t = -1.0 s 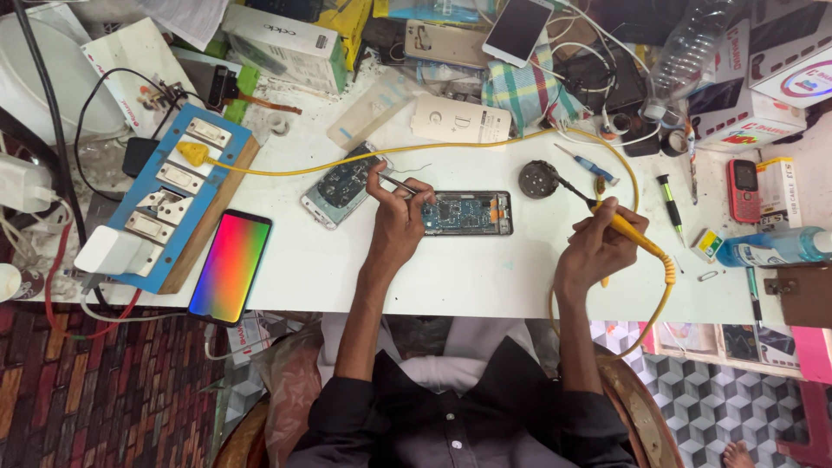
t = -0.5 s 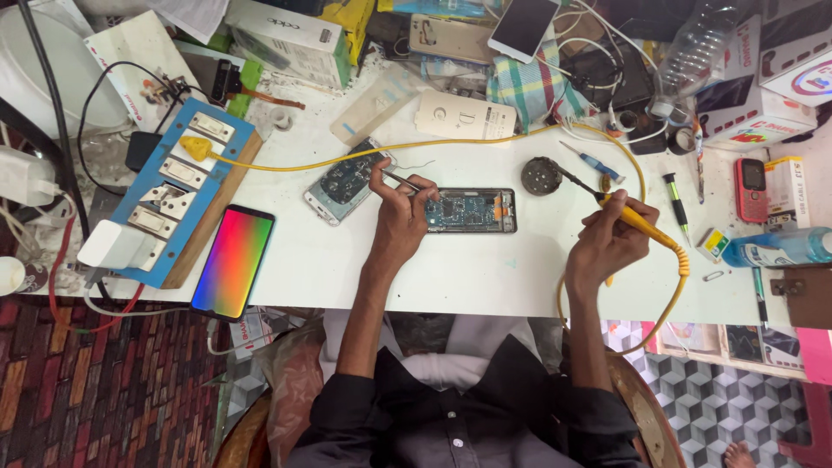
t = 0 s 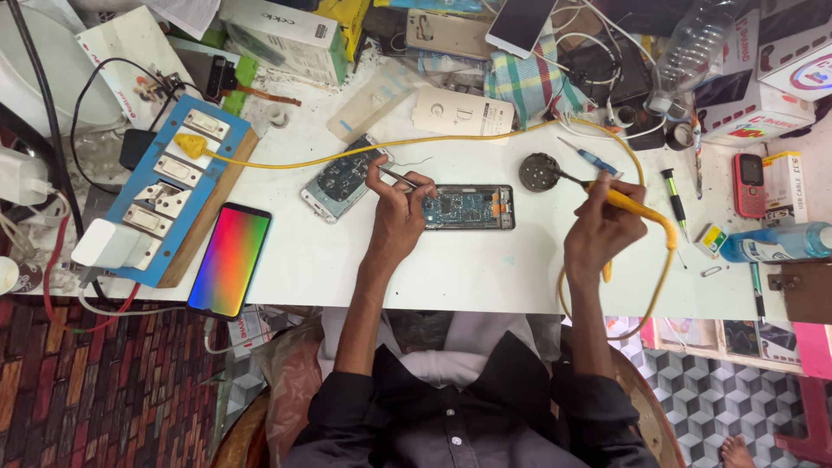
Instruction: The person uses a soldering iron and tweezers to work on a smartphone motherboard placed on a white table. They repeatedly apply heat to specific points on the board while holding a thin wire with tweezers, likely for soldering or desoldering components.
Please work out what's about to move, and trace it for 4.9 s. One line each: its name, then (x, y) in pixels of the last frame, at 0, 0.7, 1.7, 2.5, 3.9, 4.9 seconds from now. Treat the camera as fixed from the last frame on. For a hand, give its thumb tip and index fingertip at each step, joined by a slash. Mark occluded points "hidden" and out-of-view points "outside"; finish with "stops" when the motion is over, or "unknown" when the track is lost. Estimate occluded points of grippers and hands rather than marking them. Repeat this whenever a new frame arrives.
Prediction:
yellow soldering iron: (616, 199) (625, 185) (621, 177) (617, 172) (554, 239) (554, 240)
right hand: (609, 173)/(602, 188) (618, 161)/(610, 180) (611, 154)/(605, 172) (596, 152)/(596, 171) (553, 226)/(546, 233) (554, 228)/(547, 235)

